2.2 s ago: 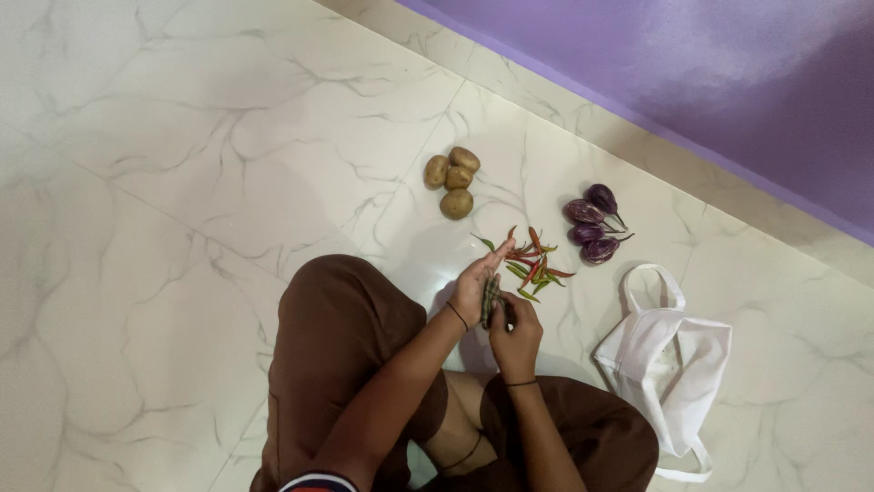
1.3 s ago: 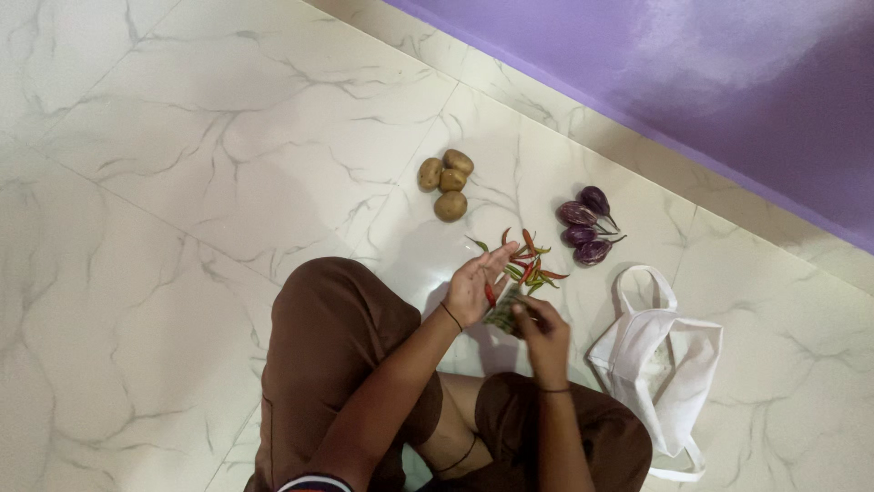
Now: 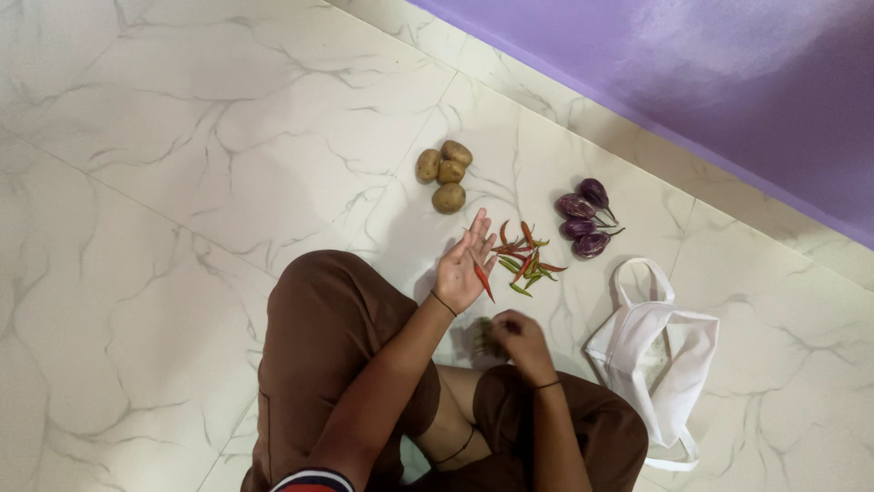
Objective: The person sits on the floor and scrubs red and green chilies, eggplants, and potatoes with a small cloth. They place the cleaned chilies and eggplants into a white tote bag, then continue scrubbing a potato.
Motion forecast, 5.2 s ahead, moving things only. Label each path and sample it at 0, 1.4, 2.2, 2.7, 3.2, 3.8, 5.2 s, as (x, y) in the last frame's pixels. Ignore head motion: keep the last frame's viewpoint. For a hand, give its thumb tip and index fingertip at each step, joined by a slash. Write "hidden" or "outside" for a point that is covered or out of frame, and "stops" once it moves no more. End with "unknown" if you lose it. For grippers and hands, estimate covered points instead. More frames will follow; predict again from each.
small green checkered cloth: (485, 338) hidden hidden (682, 360) (616, 339) (500, 336) (487, 280)
orange-red chili: hidden hidden hidden hidden (625, 309) (497, 290) hidden
white tote bag: (655, 362) (655, 358) (638, 358) (639, 351) (638, 360) stops
left hand: (465, 228)/(482, 210) (488, 252)/(489, 242) (489, 256)/(495, 249) (487, 256)/(494, 250) (502, 268)/(511, 264) (491, 252)/(529, 259) (480, 245)/(517, 247)
right hand: (495, 329)/(493, 325) (629, 355)/(632, 361) (617, 362)/(629, 371) (680, 354)/(680, 367) (641, 310)/(628, 311) (512, 298)/(508, 299) (493, 317)/(479, 286)

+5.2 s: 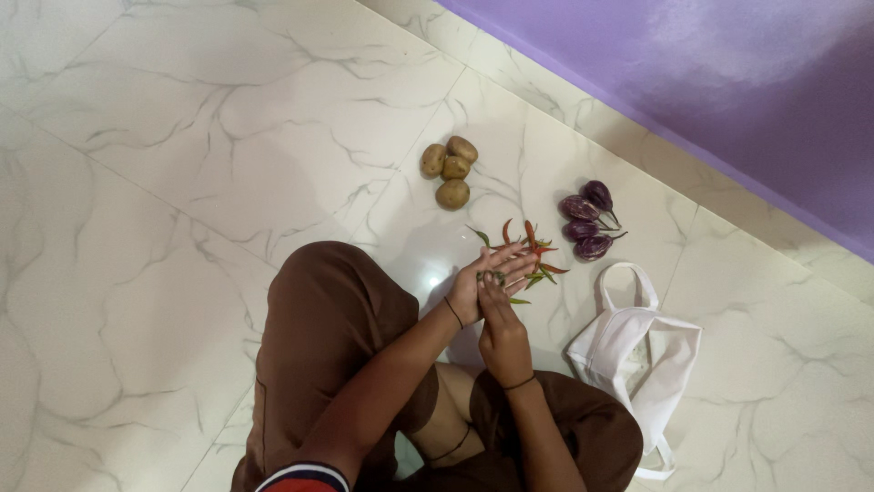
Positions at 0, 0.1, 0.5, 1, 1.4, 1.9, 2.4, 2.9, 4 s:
small green checkered cloth: (490, 279) (488, 285) (487, 309) (494, 288) (475, 296) (495, 310) (506, 279) (478, 288) (479, 297)
orange-red chili: hidden hidden (481, 279) (482, 278) (482, 277) (483, 276) (496, 293) hidden hidden
left hand: (484, 244)/(520, 247) (473, 241)/(511, 241) (465, 235)/(503, 229) (492, 248)/(531, 250) (475, 241)/(512, 240) (465, 233)/(502, 227) (488, 245)/(525, 247) (463, 238)/(498, 232) (485, 244)/(522, 244)
right hand: (494, 317)/(481, 285) (493, 319)/(480, 290) (503, 329)/(489, 309) (500, 313)/(496, 287) (483, 312)/(477, 285) (508, 318)/(507, 300) (508, 296)/(513, 268) (481, 302)/(476, 274) (491, 309)/(484, 277)

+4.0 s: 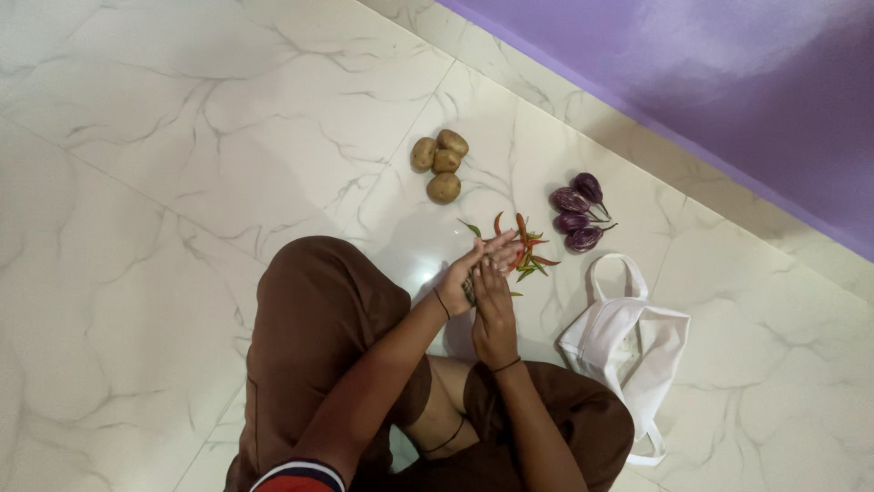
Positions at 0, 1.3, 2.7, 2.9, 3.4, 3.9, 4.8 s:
small green checkered cloth: (471, 287) (497, 280) (475, 313) (518, 293) (487, 280) (477, 305) (484, 279)
orange-red chili: hidden (489, 284) (466, 273) (482, 280) (475, 275) (468, 271) (466, 269)
left hand: (477, 235)/(513, 234) (469, 234)/(505, 227) (448, 223)/(485, 213) (468, 232)/(504, 227) (462, 230)/(500, 227) (451, 221)/(492, 212) (456, 222)/(495, 216)
right hand: (483, 299)/(476, 268) (505, 297)/(501, 270) (496, 325)/(482, 307) (530, 308)/(530, 284) (478, 305)/(471, 282) (495, 321)/(474, 302) (477, 306)/(466, 278)

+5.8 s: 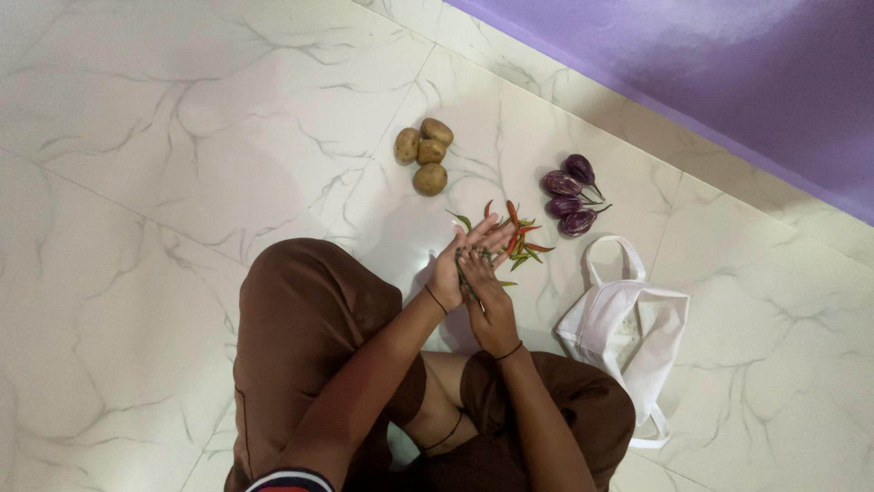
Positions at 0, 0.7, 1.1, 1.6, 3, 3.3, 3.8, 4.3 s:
small green checkered cloth: (468, 276) (462, 284) (507, 277) (467, 267) (477, 270) (472, 277) (514, 277) (468, 274)
left hand: (455, 222)/(497, 214) (434, 212)/(474, 199) (437, 213)/(475, 199) (444, 219)/(480, 208) (436, 218)/(469, 206) (425, 215)/(458, 199) (437, 216)/(471, 203) (438, 221)/(475, 211)
right hand: (470, 288)/(461, 257) (463, 306)/(451, 279) (515, 281)/(509, 267) (460, 292)/(457, 261) (457, 290)/(453, 263) (461, 300)/(453, 275) (516, 289)/(514, 263) (459, 300)/(451, 275)

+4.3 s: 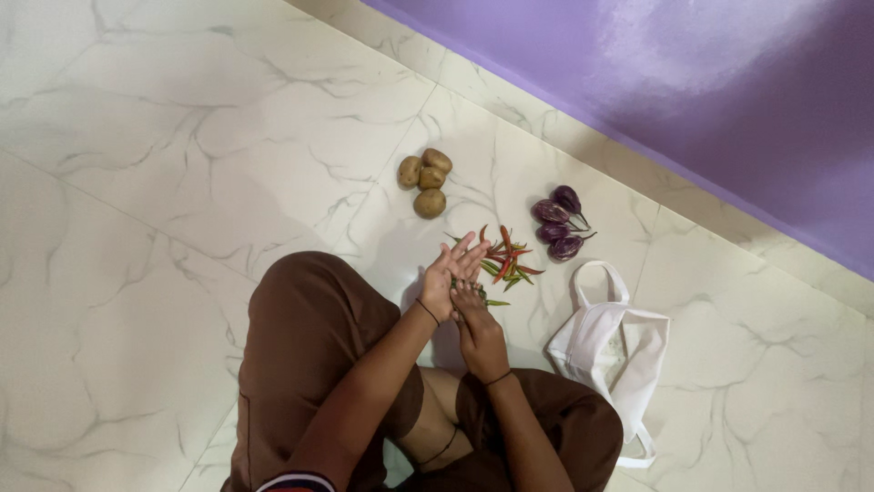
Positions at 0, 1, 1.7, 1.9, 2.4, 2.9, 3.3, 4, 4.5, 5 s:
small green checkered cloth: (468, 291) (469, 322) (503, 316) (512, 295) (473, 284) (469, 290) (466, 290) (479, 283) (474, 291) (481, 323)
left hand: (441, 243)/(474, 235) (455, 243)/(482, 232) (471, 260)/(481, 232) (474, 258)/(493, 240) (458, 248)/(488, 242) (438, 239)/(464, 224) (431, 234)/(456, 217) (455, 242)/(481, 228) (440, 235)/(463, 218) (454, 238)/(478, 225)
right hand: (460, 315)/(453, 291) (465, 308)/(471, 305) (509, 317)/(520, 286) (519, 311)/(520, 282) (480, 321)/(460, 284) (476, 325)/(460, 292) (474, 328)/(465, 298) (471, 308)/(462, 275) (482, 319)/(467, 287) (487, 299)/(483, 293)

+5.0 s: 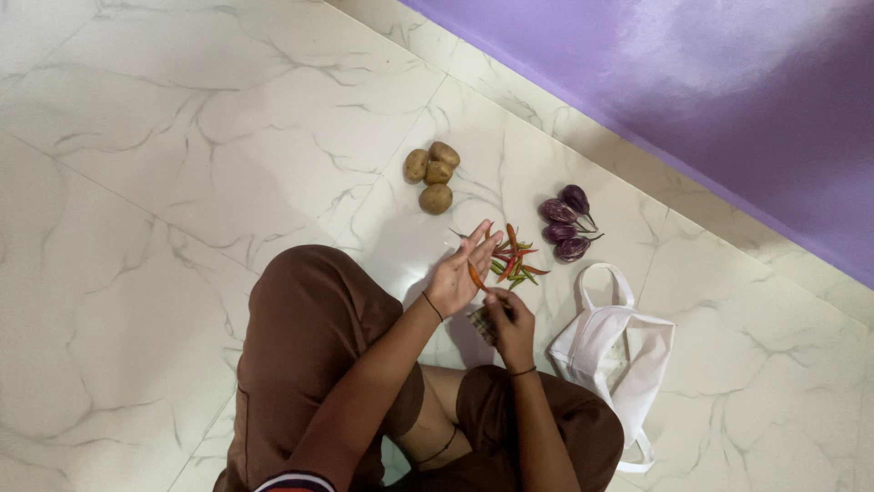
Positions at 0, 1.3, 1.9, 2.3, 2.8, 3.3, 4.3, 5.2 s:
small green checkered cloth: (485, 323) (621, 384) hidden hidden hidden hidden (595, 381) (598, 378)
white tote bag: (615, 362) (615, 362) (610, 356) (597, 354) (592, 353) (587, 352) (640, 352) (628, 349)
left hand: (462, 235)/(487, 222) (453, 245)/(454, 236) (469, 266)/(473, 271) (470, 269)/(473, 273) (471, 268)/(474, 271) (473, 268)/(477, 271) (487, 280)/(490, 286) (484, 282)/(486, 285)
right hand: (492, 298)/(488, 292) (625, 358)/(623, 370) (581, 366)/(583, 377) (578, 368)/(581, 380) (577, 368)/(582, 381) (576, 366)/(582, 381) (600, 354)/(607, 356) (602, 333)/(606, 331)

